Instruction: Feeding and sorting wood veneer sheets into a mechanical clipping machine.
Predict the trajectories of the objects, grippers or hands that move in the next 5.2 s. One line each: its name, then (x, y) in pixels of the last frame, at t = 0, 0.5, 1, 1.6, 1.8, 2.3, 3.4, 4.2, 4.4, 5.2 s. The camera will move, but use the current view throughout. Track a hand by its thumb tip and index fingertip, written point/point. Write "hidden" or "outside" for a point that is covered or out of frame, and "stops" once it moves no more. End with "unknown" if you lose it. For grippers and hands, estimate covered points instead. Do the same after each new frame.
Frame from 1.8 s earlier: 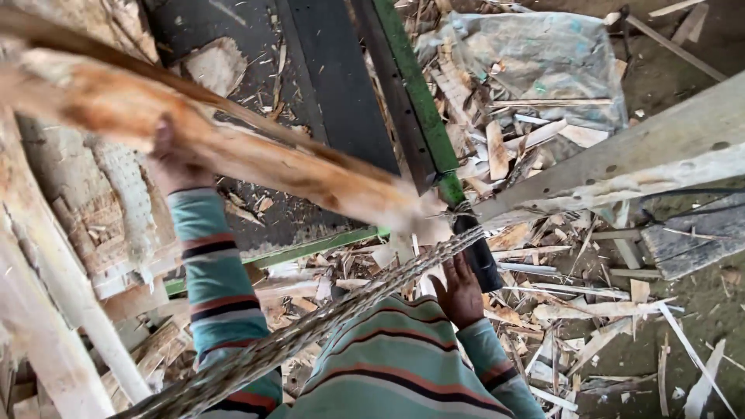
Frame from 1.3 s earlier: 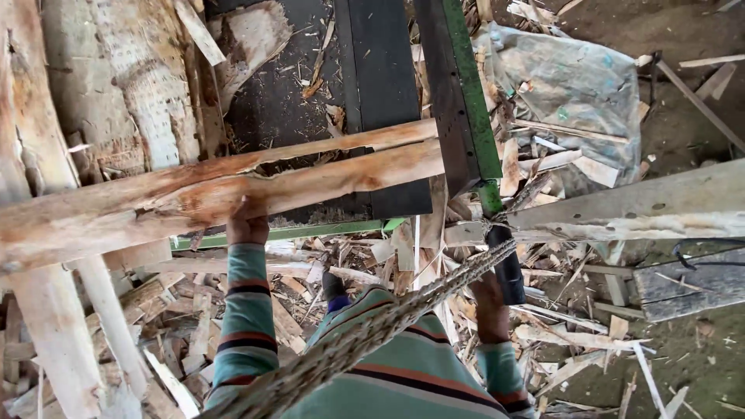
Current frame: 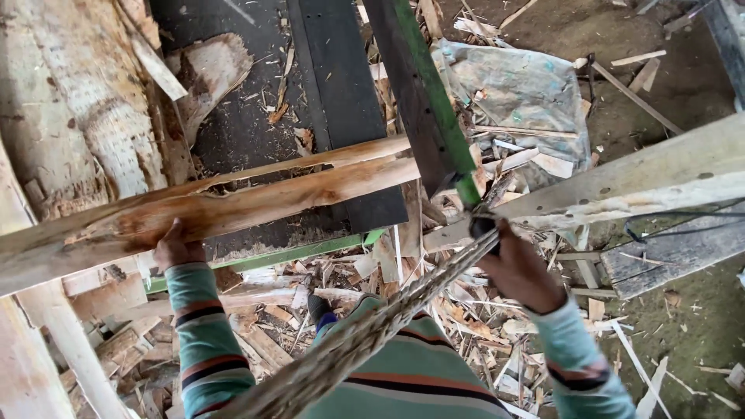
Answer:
long split wood veneer strip: (175, 218) (152, 234) (128, 224) (134, 255) (153, 250) (232, 238) (215, 242) (207, 263) (196, 264) (220, 239)
green clipper blade lever with black handle: (428, 99) (396, 121) (417, 94) (423, 111) (423, 115) (415, 114) stops
left hand: (176, 219)/(173, 211) (172, 228)/(176, 222) (129, 230)/(129, 220) (162, 256)/(161, 254) (176, 253)/(177, 250) (247, 253)/(254, 244) (202, 255)/(205, 245) (205, 278)/(204, 268) (199, 277)/(195, 265) (206, 258)/(211, 252)
right hand: (476, 252)/(478, 231) (433, 262)/(448, 239) (467, 253)/(471, 232) (470, 251)/(471, 231) (467, 251)/(468, 231) (460, 251)/(462, 233) (452, 248)/(460, 234) (452, 257)/(461, 233) (437, 264)/(440, 241) (451, 209)/(453, 197)

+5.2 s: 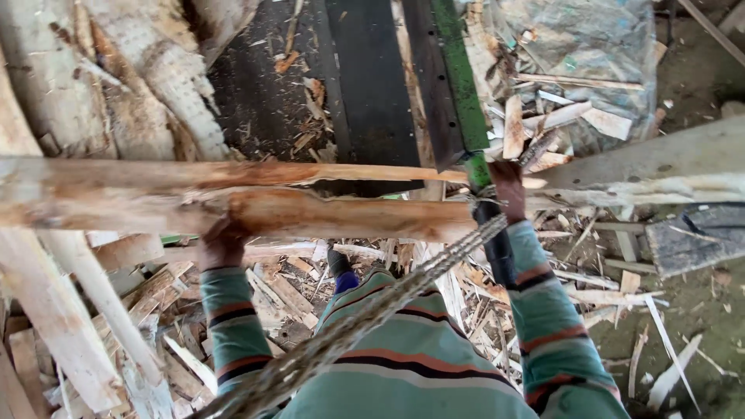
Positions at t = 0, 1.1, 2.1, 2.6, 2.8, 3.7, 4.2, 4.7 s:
long split wood veneer strip: (239, 200) (259, 200) (254, 204) (254, 200) (260, 200) (318, 193) (340, 186) (332, 172)
green clipper blade lever with black handle: (448, 76) (448, 76) (448, 76) (448, 76) (448, 76) (448, 76) (441, 86) (428, 93)
left hand: (226, 218)/(231, 212) (239, 215)/(245, 208) (243, 221)/(250, 211) (237, 212)/(247, 202) (241, 213)/(252, 203) (343, 205)/(349, 199) (352, 204)/(363, 202) (347, 195)/(358, 192)
right hand: (476, 182)/(480, 169) (481, 242)/(480, 224) (478, 183)/(478, 164) (476, 223)/(477, 208) (482, 223)/(478, 214) (520, 243)/(527, 227) (473, 234)/(475, 228) (458, 229)/(465, 213)

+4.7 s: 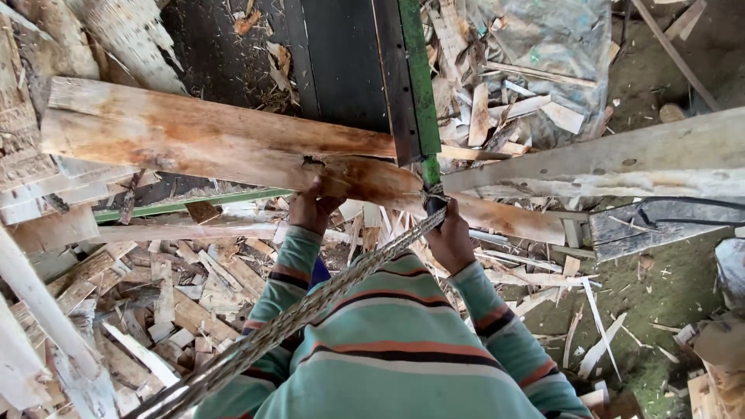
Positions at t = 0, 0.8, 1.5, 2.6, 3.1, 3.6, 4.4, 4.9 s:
long split wood veneer strip: (303, 157) (307, 155) (317, 174) (228, 181) (234, 195) (237, 188) (225, 177) (216, 173)
green clipper blade lever with black handle: (407, 81) (411, 75) (419, 90) (425, 89) stops
left hand: (317, 183)/(329, 181) (317, 183)/(329, 182) (326, 207)/(334, 197) (227, 205)/(244, 204) (247, 221)/(258, 218) (244, 224)/(257, 221) (231, 200)/(244, 192) (220, 186)/(232, 184)
right hand: (429, 224)/(437, 208) (430, 227)/(443, 210) (427, 234)/(441, 214) (368, 243)/(366, 231) (362, 241)/(368, 236) (360, 234)/(365, 242) (358, 236)/(361, 239) (353, 237)/(357, 218)

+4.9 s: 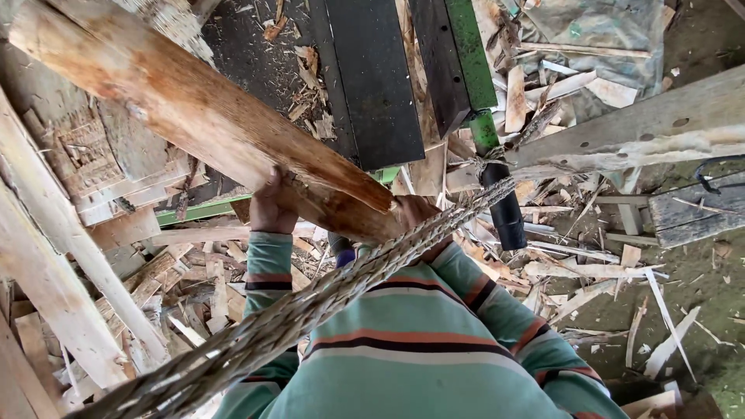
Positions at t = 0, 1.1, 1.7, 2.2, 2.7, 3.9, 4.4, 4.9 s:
long split wood veneer strip: (268, 157) (327, 184) (347, 192) (341, 221) (341, 221) (290, 131) (275, 123) (257, 91)
left hand: (271, 170)/(282, 167) (314, 196)/(279, 190) (433, 200)/(425, 192) (414, 220)/(409, 210) (420, 218)/(418, 212) (306, 149)/(275, 127) (299, 167)/(286, 157) (235, 111)/(240, 108)
right hand: (399, 215)/(402, 196) (424, 206)/(424, 208) (454, 195)/(452, 195) (469, 223)/(476, 200) (441, 229)/(439, 226) (445, 236)/(444, 220) (442, 260)/(453, 247) (437, 249)/(444, 231)

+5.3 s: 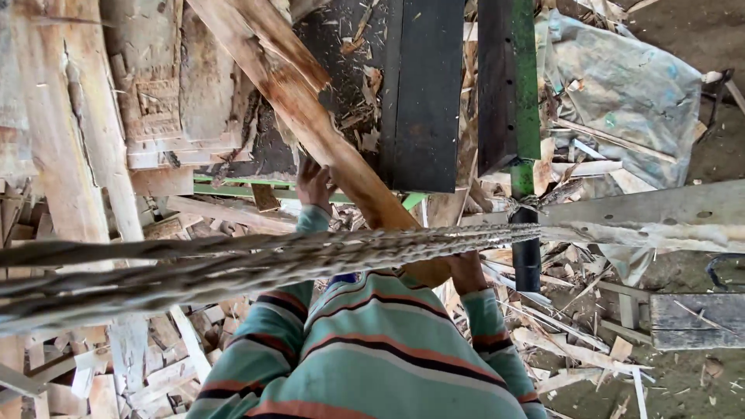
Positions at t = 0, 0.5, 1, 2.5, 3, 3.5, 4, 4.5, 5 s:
long split wood veneer strip: (297, 99) (299, 87) (376, 49) (447, 23) (452, 38) (450, 32) (407, 43) (404, 78) (337, 97)
green clipper blade lever with black handle: (510, 87) (510, 87) (510, 87) (501, 29) (512, 35) (492, 46) (481, 10) (528, 39) outside
left hand: (326, 164)/(317, 153) (318, 155)/(332, 147) (404, 125)/(382, 101) (442, 170)/(431, 165) (445, 172)/(434, 165) (442, 167)/(434, 164) (392, 189)/(396, 185) (382, 206)/(368, 201) (340, 228)/(345, 223)
right hand: (442, 253)/(440, 243) (436, 269)/(440, 238) (430, 260)/(429, 246) (498, 247)/(505, 233) (513, 236)/(516, 239) (477, 259)/(493, 240) (466, 242)/(481, 236) (546, 257)/(546, 244) (357, 276)/(371, 243)

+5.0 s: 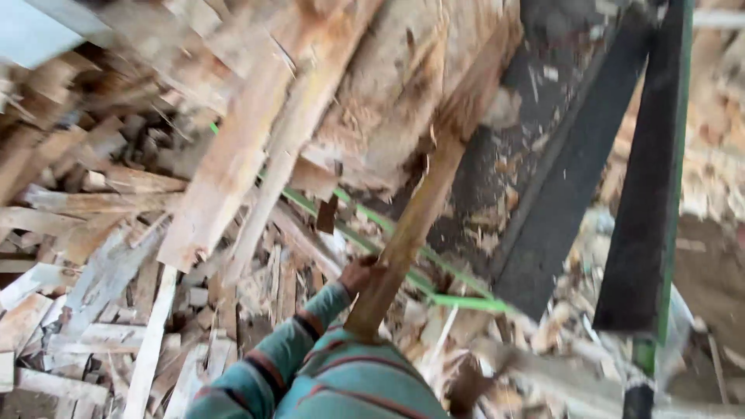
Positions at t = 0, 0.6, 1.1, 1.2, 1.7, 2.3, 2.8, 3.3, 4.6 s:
long split wood veneer strip: (440, 157) (427, 141) (459, 128) (467, 121) (386, 124) (299, 173) (282, 124) (314, 150) (357, 100)
left hand: (385, 272)/(388, 268) (413, 186)/(405, 181) (438, 194)/(437, 184) (441, 195)/(440, 184) (348, 163)/(351, 156) (173, 211)/(161, 178) (285, 163)/(278, 155) (313, 174)/(309, 170) (343, 208)/(343, 201)
right hand: (420, 341)/(436, 311) (397, 260)/(410, 238) (406, 292)/(411, 274) (408, 293)/(412, 279) (390, 233)/(400, 209) (403, 152)/(397, 136) (358, 189)/(374, 187) (405, 268)/(410, 247) (378, 241)/(384, 224)

